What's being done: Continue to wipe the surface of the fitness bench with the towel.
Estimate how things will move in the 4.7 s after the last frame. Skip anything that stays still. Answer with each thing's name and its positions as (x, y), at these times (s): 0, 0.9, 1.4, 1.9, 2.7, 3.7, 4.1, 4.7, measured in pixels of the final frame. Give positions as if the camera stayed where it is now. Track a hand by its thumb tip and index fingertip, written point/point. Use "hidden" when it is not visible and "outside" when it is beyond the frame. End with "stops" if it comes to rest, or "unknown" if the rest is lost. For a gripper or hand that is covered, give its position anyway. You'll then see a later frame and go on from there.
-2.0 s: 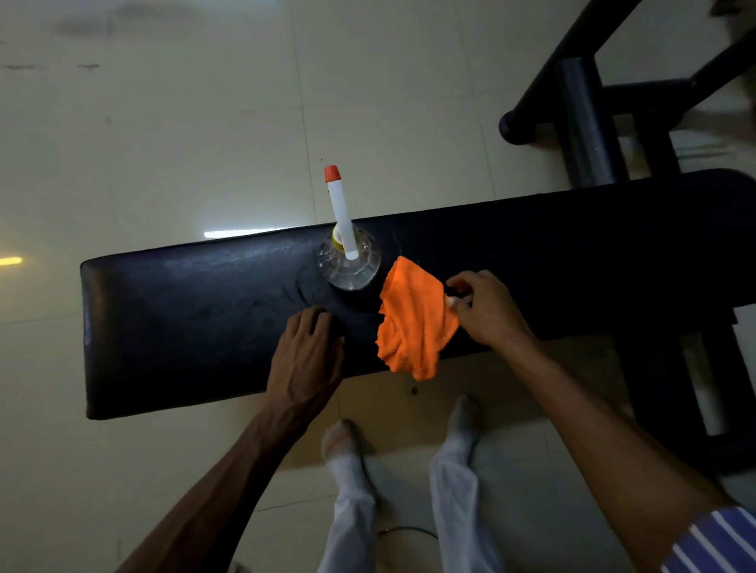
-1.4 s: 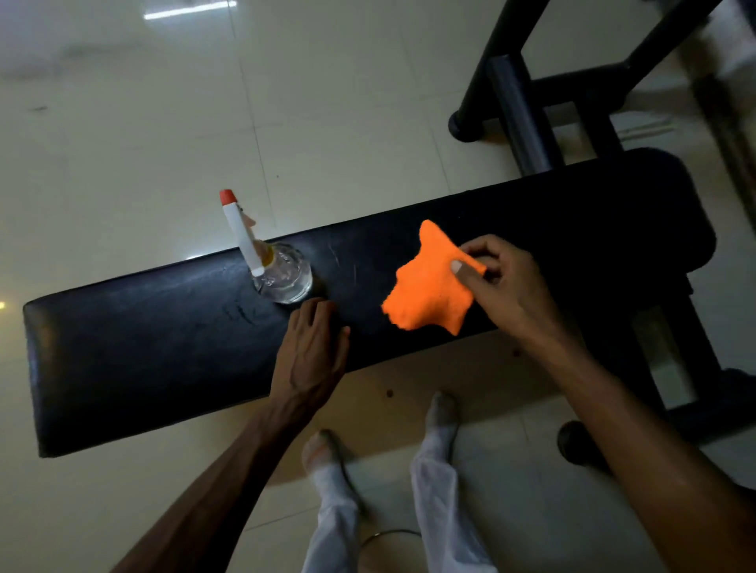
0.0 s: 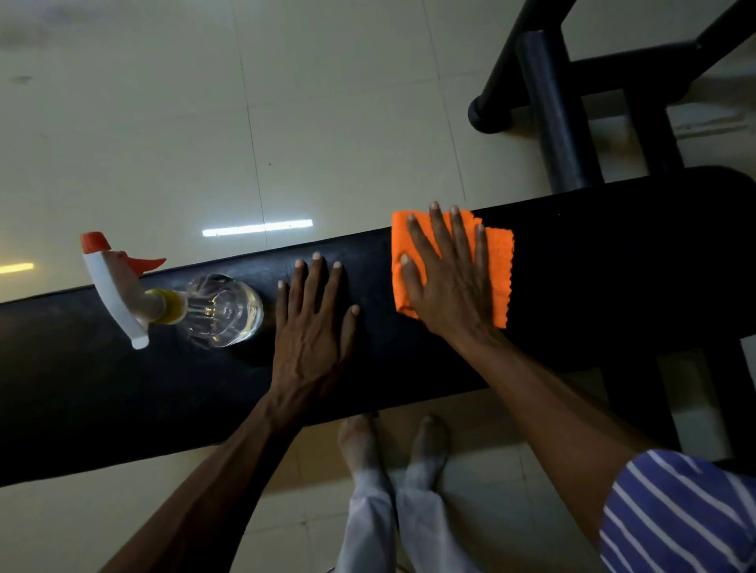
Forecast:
orange towel: (451, 267) (414, 291) (444, 271) (476, 258) (539, 249) (626, 233) (670, 225) (750, 252)
left hand: (347, 304)/(329, 262) (331, 316)/(311, 276) (353, 296)/(335, 253) (392, 281)/(377, 239) (462, 258)/(442, 221) (560, 242)/(543, 202) (598, 235)/(583, 195) (655, 236)/(649, 193)
right hand: (407, 255)/(415, 210) (381, 298)/(370, 253) (411, 272)/(407, 228) (450, 257)/(445, 217) (508, 253)/(504, 211) (615, 242)/(610, 200) (653, 232)/(653, 191) (740, 262)/outside

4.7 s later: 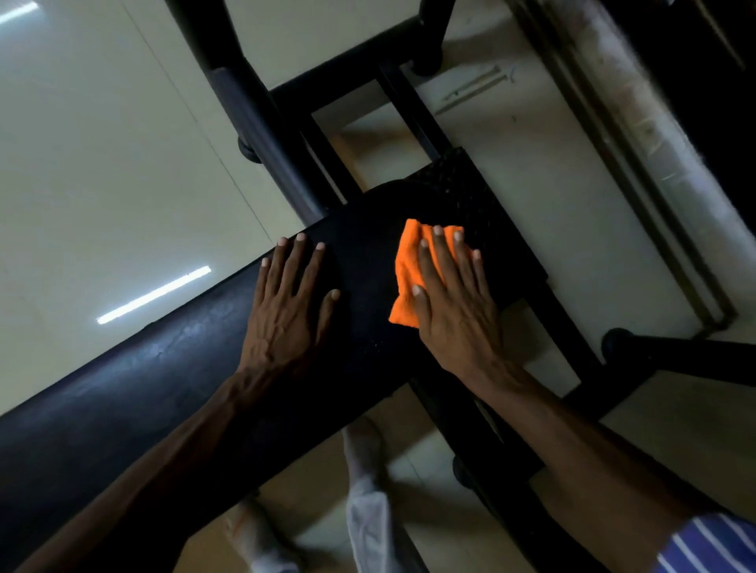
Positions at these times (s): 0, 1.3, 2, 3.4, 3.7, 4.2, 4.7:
orange towel: (425, 269) (457, 285) (432, 315) (317, 392) (323, 377) (280, 401) (243, 406)
left hand: (331, 289)/(315, 245) (375, 281)/(374, 234) (372, 282)/(371, 236) (248, 480)/(202, 417) (248, 481)/(200, 419) (200, 511)/(145, 453) (128, 541)/(72, 498)
right hand: (419, 283)/(430, 238) (460, 279)/(486, 250) (420, 316)/(454, 290) (287, 399)/(295, 350) (298, 365)/(305, 315) (253, 399)/(261, 346) (224, 407)/(238, 358)

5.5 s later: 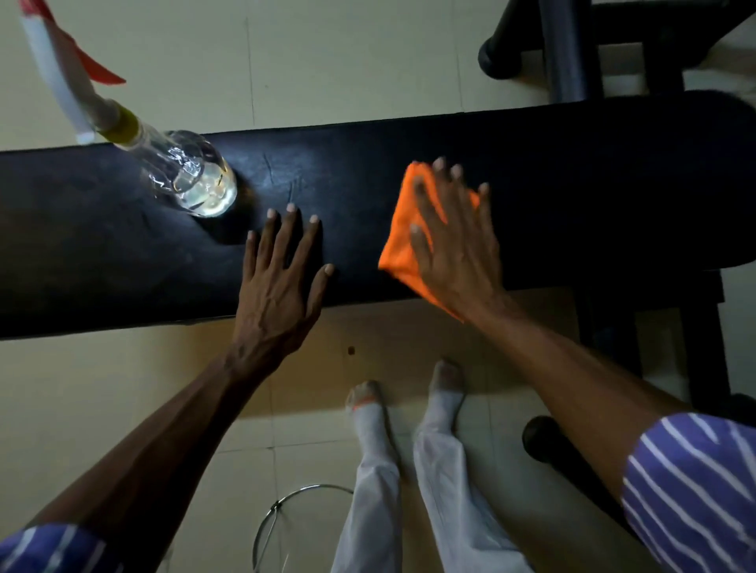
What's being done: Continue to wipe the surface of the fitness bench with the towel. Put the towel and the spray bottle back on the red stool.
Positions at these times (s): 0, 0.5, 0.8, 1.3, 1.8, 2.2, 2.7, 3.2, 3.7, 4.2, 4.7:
orange towel: (430, 236) (407, 242) (370, 230) (333, 251) (316, 250) (306, 253) (139, 270) (45, 234) outside (42, 523) outside
clear spray bottle with white and red trigger: (148, 144) (148, 144) (148, 144) (148, 144) (148, 144) (148, 144) (148, 144) (160, 149) (180, 226) outside outside
left hand: (324, 265)/(308, 216) (293, 271)/(277, 224) (294, 270)/(277, 225) (280, 269)/(261, 227) (271, 268)/(262, 234) (297, 266)/(275, 271) (108, 268)/(104, 256) outside/(15, 204) outside unknown
right hand: (418, 219)/(427, 171) (398, 231)/(402, 182) (358, 229)/(363, 180) (317, 257)/(311, 209) (296, 258)/(298, 207) (315, 218)/(325, 170) (130, 185)/(200, 110) (89, 129)/(112, 125) (75, 202)/(149, 225) outside outside

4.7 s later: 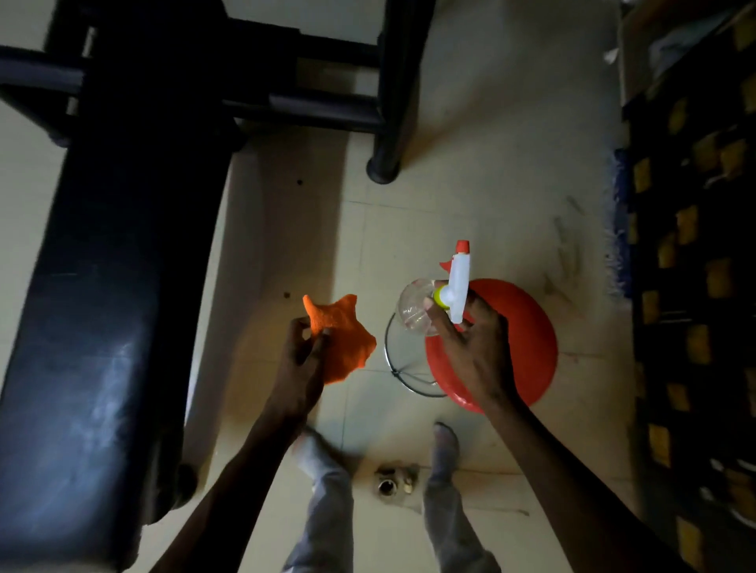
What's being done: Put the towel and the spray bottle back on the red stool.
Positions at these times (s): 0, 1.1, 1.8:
orange towel: (339, 338) (467, 347) (488, 352)
clear spray bottle with white and red trigger: (437, 299) (559, 333) (558, 340)
left hand: (329, 328)/(336, 325) (447, 351)/(433, 341) (483, 372)/(454, 344)
right hand: (428, 302)/(435, 287) (562, 335)/(565, 327) (549, 353)/(569, 322)

